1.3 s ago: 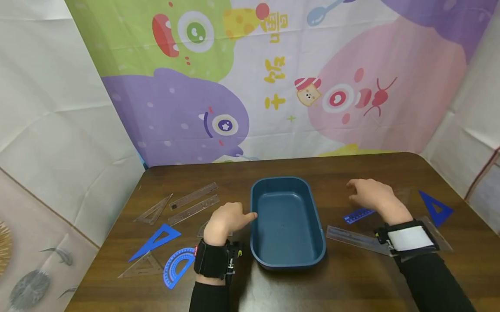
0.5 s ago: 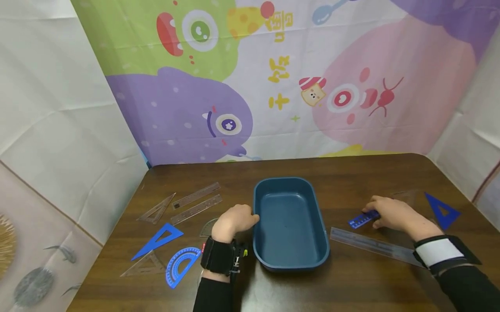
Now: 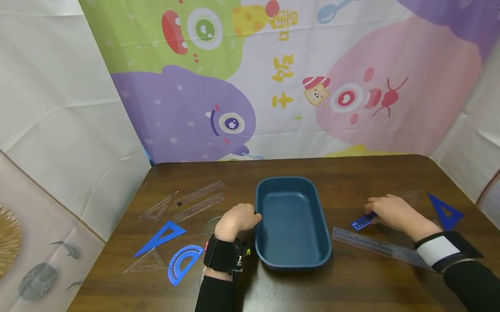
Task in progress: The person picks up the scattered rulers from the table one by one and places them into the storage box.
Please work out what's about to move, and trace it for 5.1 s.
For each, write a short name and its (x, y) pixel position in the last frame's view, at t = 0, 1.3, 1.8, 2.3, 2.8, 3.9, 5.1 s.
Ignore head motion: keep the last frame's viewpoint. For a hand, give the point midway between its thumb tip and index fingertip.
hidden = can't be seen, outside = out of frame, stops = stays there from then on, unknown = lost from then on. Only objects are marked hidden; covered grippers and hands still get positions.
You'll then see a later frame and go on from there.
blue straight ruler: (370, 218) (303, 217) (304, 234) stops
long clear ruler: (379, 247) (379, 247) (379, 247) (379, 247) (357, 239) (339, 198) (291, 229)
right hand: (362, 218) (295, 213) (301, 219) (336, 219) (344, 237) (316, 206) (307, 217)

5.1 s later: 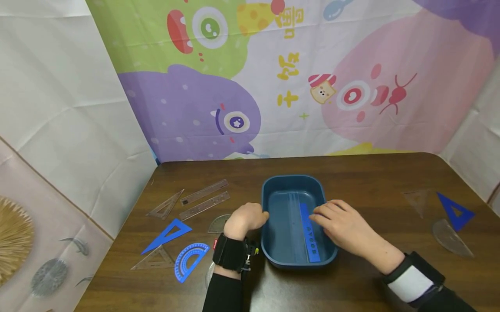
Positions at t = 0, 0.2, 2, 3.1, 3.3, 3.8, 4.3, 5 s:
clear protractor: (450, 237) (450, 237) (416, 227) (304, 231) (303, 240) (307, 247) stops
right hand: (312, 216) (347, 200) (407, 221) (304, 223) (301, 228) (304, 231) (356, 188) (398, 194)

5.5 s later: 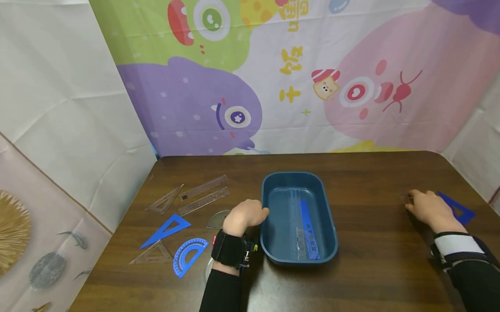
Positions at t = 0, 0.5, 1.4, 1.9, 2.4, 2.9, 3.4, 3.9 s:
clear triangle ruler: (410, 198) (406, 200) (405, 199) (388, 192) (371, 184) (353, 177) (302, 215) (300, 238)

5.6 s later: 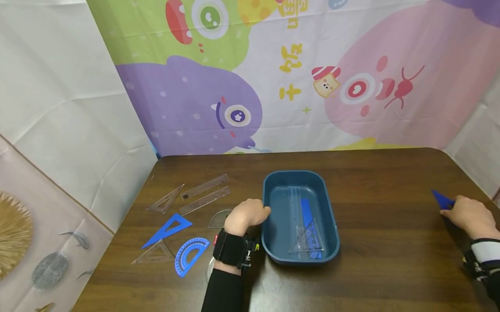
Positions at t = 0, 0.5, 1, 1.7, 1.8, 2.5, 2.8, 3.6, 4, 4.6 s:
blue isosceles triangle ruler: hidden hidden hidden (414, 182) (400, 180) (309, 204) (293, 221) (288, 232) (296, 229) (296, 229)
clear protractor: (220, 218) (220, 218) (220, 218) (220, 218) (220, 218) (220, 218) (220, 218) (220, 218) (220, 218) (231, 222)
left hand: (263, 209) (263, 209) (263, 210) (263, 209) (263, 209) (262, 210) (263, 209) (263, 207) (259, 201) (236, 217)

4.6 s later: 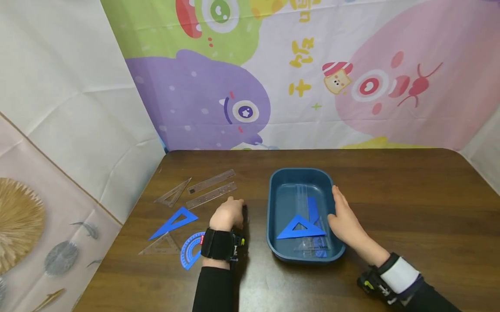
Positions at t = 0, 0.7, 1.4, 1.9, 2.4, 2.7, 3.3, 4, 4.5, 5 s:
clear protractor: (236, 218) (250, 222) (244, 218) (265, 188) (297, 209) (301, 224) (299, 226) stops
clear protractor: (217, 263) (217, 263) (217, 263) (217, 263) (217, 263) (217, 263) (217, 263) (236, 256) (237, 250) (235, 232)
left hand: (242, 213) (243, 215) (237, 205) (261, 185) (293, 201) (294, 217) (291, 213) (234, 244) (233, 244) (231, 231)

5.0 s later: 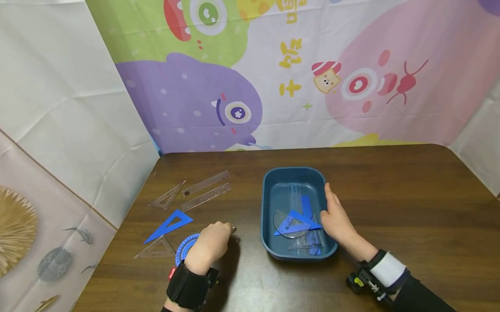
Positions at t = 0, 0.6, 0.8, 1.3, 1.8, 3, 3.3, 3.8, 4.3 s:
clear protractor: (230, 232) (268, 217) (278, 225) (288, 234) stops
blue protractor: (187, 248) (187, 248) (187, 248) (187, 248) (187, 248) (204, 244) (204, 245) (204, 259) (204, 255)
left hand: (225, 232) (264, 208) (276, 212) (284, 223) (283, 219) (204, 239) (203, 236) (212, 234) (207, 249)

